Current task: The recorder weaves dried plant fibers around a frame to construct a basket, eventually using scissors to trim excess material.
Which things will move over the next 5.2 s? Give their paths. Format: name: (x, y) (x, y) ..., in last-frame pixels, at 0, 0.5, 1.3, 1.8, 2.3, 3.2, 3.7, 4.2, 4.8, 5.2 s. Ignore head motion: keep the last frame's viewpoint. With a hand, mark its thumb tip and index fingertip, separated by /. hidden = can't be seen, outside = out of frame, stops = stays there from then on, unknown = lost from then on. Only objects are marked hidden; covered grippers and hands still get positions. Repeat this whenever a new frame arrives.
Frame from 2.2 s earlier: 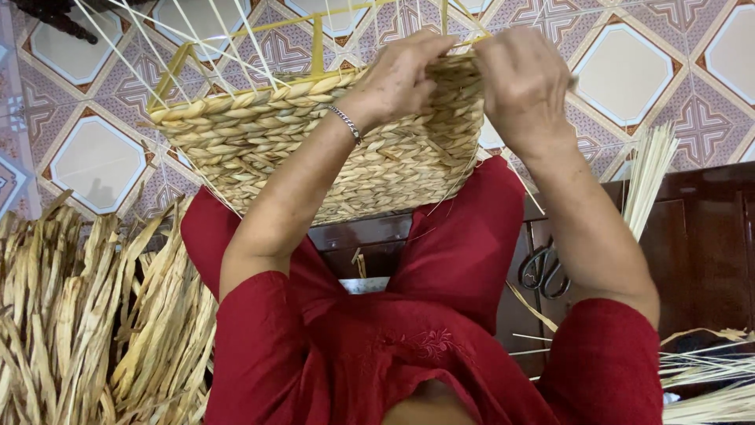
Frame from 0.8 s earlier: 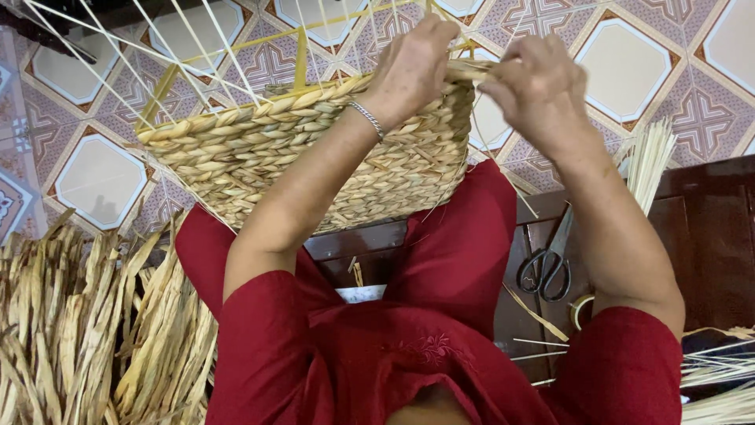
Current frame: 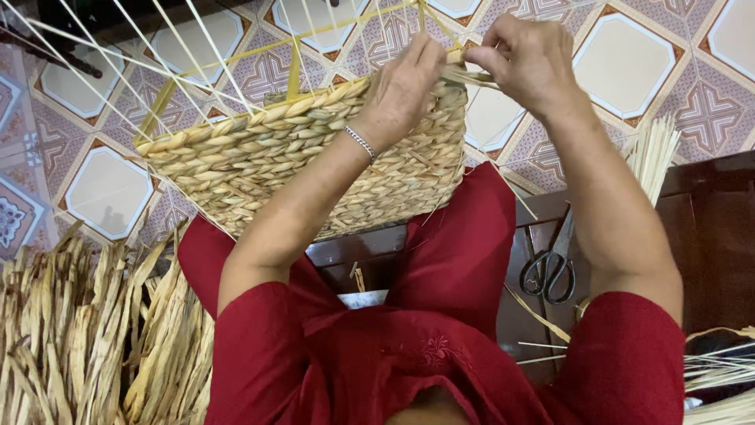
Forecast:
left hand: (434, 72)/(435, 59) (441, 55)/(442, 55) (439, 64)/(444, 61) (436, 78)/(450, 70) (435, 70)/(445, 35) (448, 60)/(448, 55) (444, 59)/(447, 29) (442, 65)/(444, 44) (451, 63)/(442, 41) (433, 60)/(439, 36)
right hand: (471, 56)/(485, 51) (482, 78)/(501, 71) (486, 104)/(484, 101) (480, 58)/(475, 47) (473, 79)/(462, 64) (490, 52)/(491, 40) (457, 62)/(443, 69) (461, 61)/(455, 58) (488, 27)/(487, 25) (509, 42)/(513, 37)

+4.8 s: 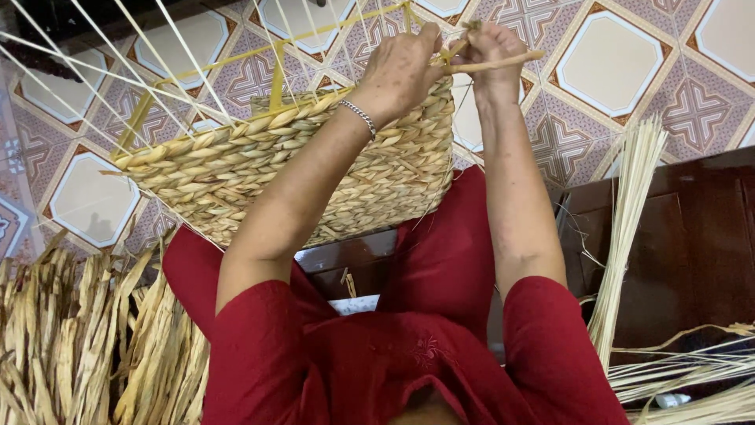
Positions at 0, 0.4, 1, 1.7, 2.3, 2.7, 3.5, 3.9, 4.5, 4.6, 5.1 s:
left hand: (439, 68)/(429, 47) (421, 66)/(427, 43) (454, 61)/(457, 53) (453, 33)/(438, 50) (459, 35)/(441, 42) (456, 33)/(443, 40) (436, 53)/(432, 34) unknown
right hand: (476, 31)/(475, 28) (497, 46)/(501, 41) (491, 50)/(497, 38) (458, 74)/(461, 68) (459, 94)/(453, 75) (452, 79)/(454, 78) (449, 73)/(460, 58) (443, 76)/(458, 53) (435, 78)/(449, 60) (436, 78)/(448, 63) (441, 79)/(449, 73)

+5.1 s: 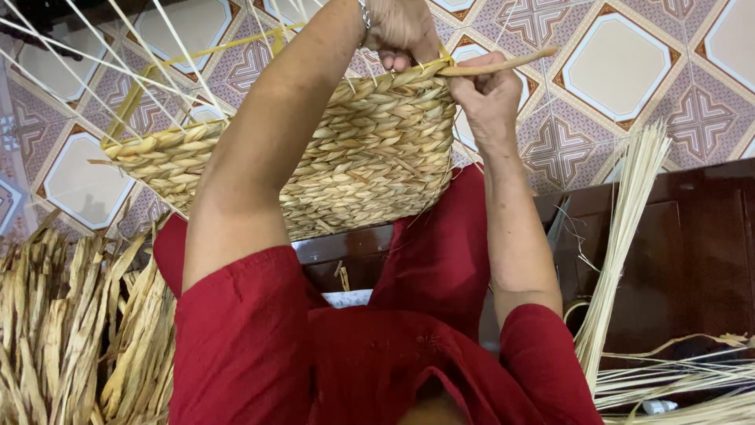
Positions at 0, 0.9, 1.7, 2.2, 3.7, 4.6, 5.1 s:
left hand: (431, 68)/(431, 74) (417, 65)/(402, 64) (431, 68)/(430, 42) (420, 66)/(416, 65) (442, 67)/(463, 16) (429, 80)/(418, 63) (424, 95)/(418, 72)
right hand: (453, 76)/(462, 70) (485, 55)/(482, 60) (475, 47)/(450, 66) (446, 70)/(449, 65) (441, 69)/(446, 70) (491, 35)/(485, 33) (461, 81)/(478, 64)

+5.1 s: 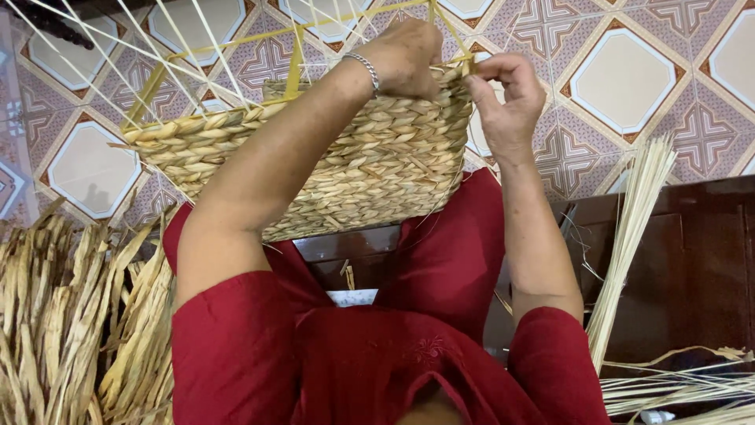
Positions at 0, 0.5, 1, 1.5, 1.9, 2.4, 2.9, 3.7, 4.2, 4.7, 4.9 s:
woven fiber basket on a yellow frame: (314, 136) (316, 136) (317, 136) (316, 135) (315, 136) (314, 133) (315, 126) (341, 135) (351, 120) (362, 114) (341, 116)
left hand: (433, 91)/(427, 69) (430, 82)/(426, 70) (430, 86)/(427, 79) (431, 78)/(428, 75) (430, 82)/(436, 77) (430, 82)/(431, 79) (442, 63)/(434, 50) (170, 170)/(170, 167) (167, 107)/(175, 105) (197, 85)/(219, 110) (191, 102)/(208, 104)
right hand: (471, 78)/(489, 62) (463, 84)/(468, 84) (454, 94)/(448, 78) (450, 88)/(448, 81) (454, 81)/(456, 88) (458, 82)/(478, 59) (464, 70)/(475, 50) (482, 97)/(482, 114) (510, 23)/(510, 38) (494, 25)/(500, 24) (478, 47)/(479, 58)

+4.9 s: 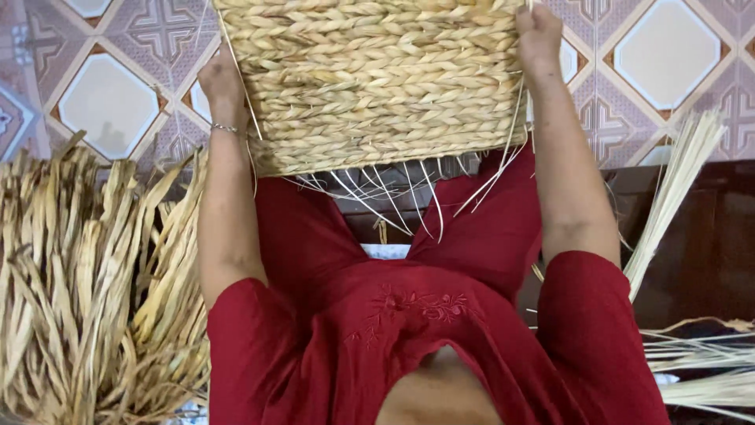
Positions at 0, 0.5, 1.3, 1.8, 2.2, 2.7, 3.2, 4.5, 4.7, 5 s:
woven fiber basket on a yellow frame: (375, 73) (348, 85) (312, 65) (399, 79) (396, 86) (389, 97) (392, 102) (394, 91) stops
black-handled scissors: (574, 237) (574, 237) (574, 237) (577, 229) (618, 197) (476, 153) (422, 156) (404, 125) (416, 121) (404, 118)
left hand: (223, 41)/(238, 47) (199, 94)/(205, 95) (163, 75)/(174, 62) (247, 15)/(250, 28) unknown
right hand: (521, 14)/(520, 26) (498, 32)/(496, 24) (558, 99)/(570, 90) (570, 245)/(597, 235) (587, 214)/(615, 199) (487, 191)/(499, 140) (445, 184)/(438, 139) (423, 157)/(425, 105) (432, 151)/(436, 105) (429, 151)/(430, 100)

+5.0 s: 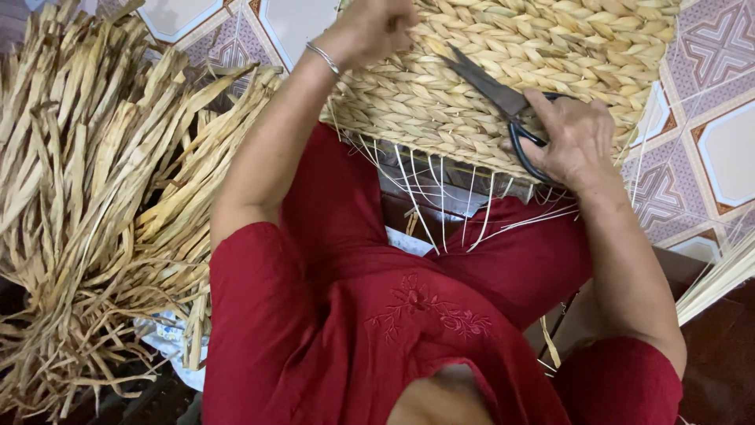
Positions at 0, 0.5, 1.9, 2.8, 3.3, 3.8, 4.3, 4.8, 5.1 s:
black-handled scissors: (512, 104) (485, 94) (435, 67) (474, 55) (454, 47) (483, 45) (502, 59) (481, 47) (467, 49)
left hand: (414, 33)/(409, 32) (427, 37)/(420, 42) (405, 2)/(401, 2) outside outside outside outside outside outside
right hand: (502, 148)/(528, 96) (479, 139)/(503, 83) (433, 109)/(451, 57) (465, 99)/(494, 49) (448, 85)/(470, 34) (473, 80)/(496, 47) (492, 104)/(525, 51) (473, 91)/(500, 42) (462, 87)/(484, 41)

